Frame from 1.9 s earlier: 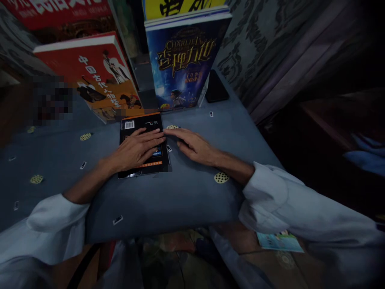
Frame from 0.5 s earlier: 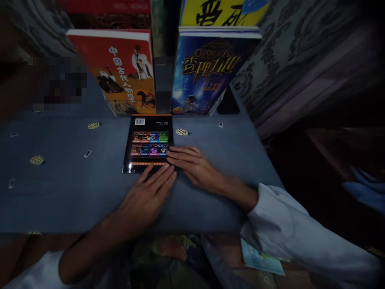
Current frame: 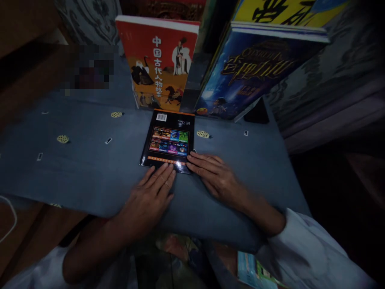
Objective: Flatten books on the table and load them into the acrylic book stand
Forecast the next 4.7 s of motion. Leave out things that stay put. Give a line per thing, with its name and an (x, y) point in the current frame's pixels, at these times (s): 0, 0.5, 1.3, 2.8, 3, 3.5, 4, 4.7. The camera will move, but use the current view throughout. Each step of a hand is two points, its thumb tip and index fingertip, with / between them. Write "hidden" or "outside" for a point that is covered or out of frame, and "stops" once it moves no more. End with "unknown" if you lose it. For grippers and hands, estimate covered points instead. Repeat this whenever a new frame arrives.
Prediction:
left hand: (170, 192)/(178, 173) (149, 188)/(155, 168) (147, 180)/(154, 169) (158, 139)/(164, 128) (162, 125)/(166, 115) (162, 124)/(166, 115) (162, 127)/(168, 117) (161, 125)/(161, 114)
right hand: (198, 173)/(182, 165) (190, 180)/(172, 168) (148, 144)/(138, 134) (182, 163)/(181, 135) (183, 163)/(181, 135) (184, 163)/(181, 134) (184, 169)/(181, 143) (183, 150)/(181, 126)

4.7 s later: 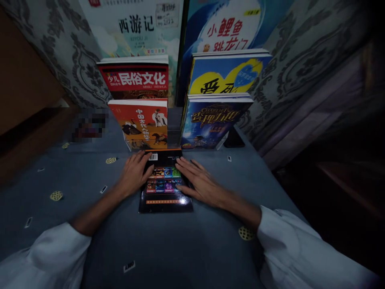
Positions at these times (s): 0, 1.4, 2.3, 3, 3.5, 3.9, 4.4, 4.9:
black and orange lion-cover book: (165, 180) (167, 195) (168, 203) (167, 197) stops
left hand: (152, 165)/(151, 154) (143, 195)/(160, 188) (148, 213)/(163, 196) (148, 213)/(162, 195) (165, 185)/(166, 166) (182, 179)/(188, 169) (182, 177)/(190, 168) (183, 178)/(191, 172)
right hand: (176, 187)/(171, 164) (194, 184)/(181, 180) (145, 186)/(137, 174) (185, 175)/(175, 162) (191, 166)/(182, 152) (193, 163)/(183, 151) (189, 197)/(182, 174) (192, 199)/(182, 182)

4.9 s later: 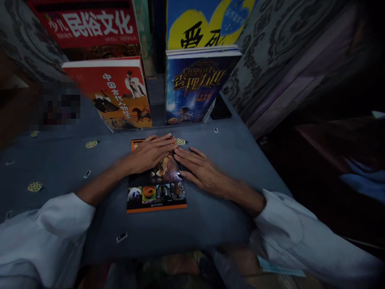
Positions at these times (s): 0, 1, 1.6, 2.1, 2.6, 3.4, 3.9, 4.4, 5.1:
black and orange lion-cover book: (156, 173) (156, 173) (156, 173) (156, 173) (156, 173) (152, 179) (137, 161) (140, 164) (79, 59)
left hand: (169, 153)/(178, 147) (173, 175)/(186, 167) (175, 214)/(189, 197) (179, 241)/(178, 209) (128, 232)/(137, 210) (130, 142)/(137, 145) (77, 118)/(118, 112) (110, 155)/(113, 124) (55, 80)/(38, 39)
right hand: (179, 172)/(169, 157) (186, 194)/(175, 180) (195, 231)/(179, 214) (192, 226)/(171, 211) (131, 208)/(121, 186) (170, 170)/(166, 149) (160, 159)/(169, 125) (167, 167)/(168, 135) (131, 65)/(112, 44)

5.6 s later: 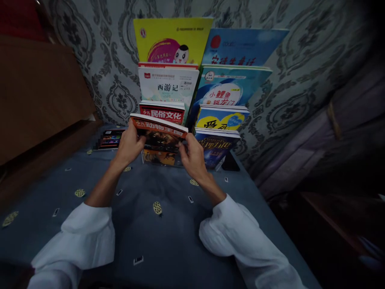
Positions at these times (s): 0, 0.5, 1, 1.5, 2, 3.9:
black and orange lion-cover book: (160, 135) (161, 144) (162, 145) stops
left hand: (141, 137)/(142, 121) (144, 142)/(142, 131) (144, 142)/(144, 139) (145, 141)/(144, 138) (145, 141)/(145, 138) (138, 140)/(141, 131)
right hand: (181, 143)/(174, 138) (177, 145)/(174, 144) (178, 150)/(174, 146) stops

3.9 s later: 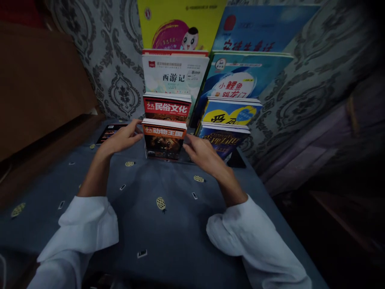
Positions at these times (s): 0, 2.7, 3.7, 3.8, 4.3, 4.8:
black book with red stripes: (112, 133) (117, 168) (156, 196) (163, 197) (182, 196) (182, 196)
left hand: (142, 134)/(145, 125) (121, 156)/(121, 149) (164, 181)/(164, 168) (171, 181)/(171, 169) (173, 173)/(177, 168) (166, 175)/(171, 171)
right hand: (185, 145)/(181, 141) (158, 221)/(138, 216) (198, 177)/(197, 168) (206, 177)/(205, 167) (205, 183)/(198, 173) (171, 187)/(170, 172)

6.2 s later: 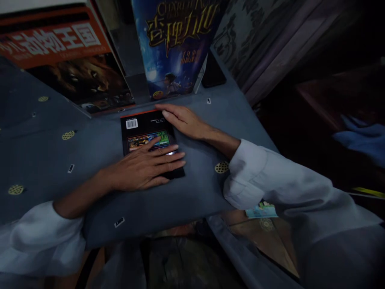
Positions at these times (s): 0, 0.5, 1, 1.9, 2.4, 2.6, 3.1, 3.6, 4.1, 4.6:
black book with red stripes: (151, 145) (151, 145) (151, 145) (151, 145) (151, 145) (151, 145) (158, 146) (142, 154) (137, 144) (135, 146)
left hand: (169, 179)/(186, 165) (149, 142)/(160, 129) (128, 124)/(139, 111) (132, 127)/(139, 112) (134, 130)/(143, 117) (146, 142)/(148, 119) (184, 200)/(197, 172) (116, 182)/(145, 173) (146, 146)/(144, 128) (136, 142)/(135, 124)
right hand: (160, 112)/(150, 107) (161, 120)/(150, 111) (132, 164)/(119, 154) (159, 167)/(144, 144) (159, 125)/(150, 114) (159, 122)/(150, 112) (159, 123)/(151, 114) (177, 141)/(170, 132) (175, 158)/(165, 152) (176, 159)/(164, 153)

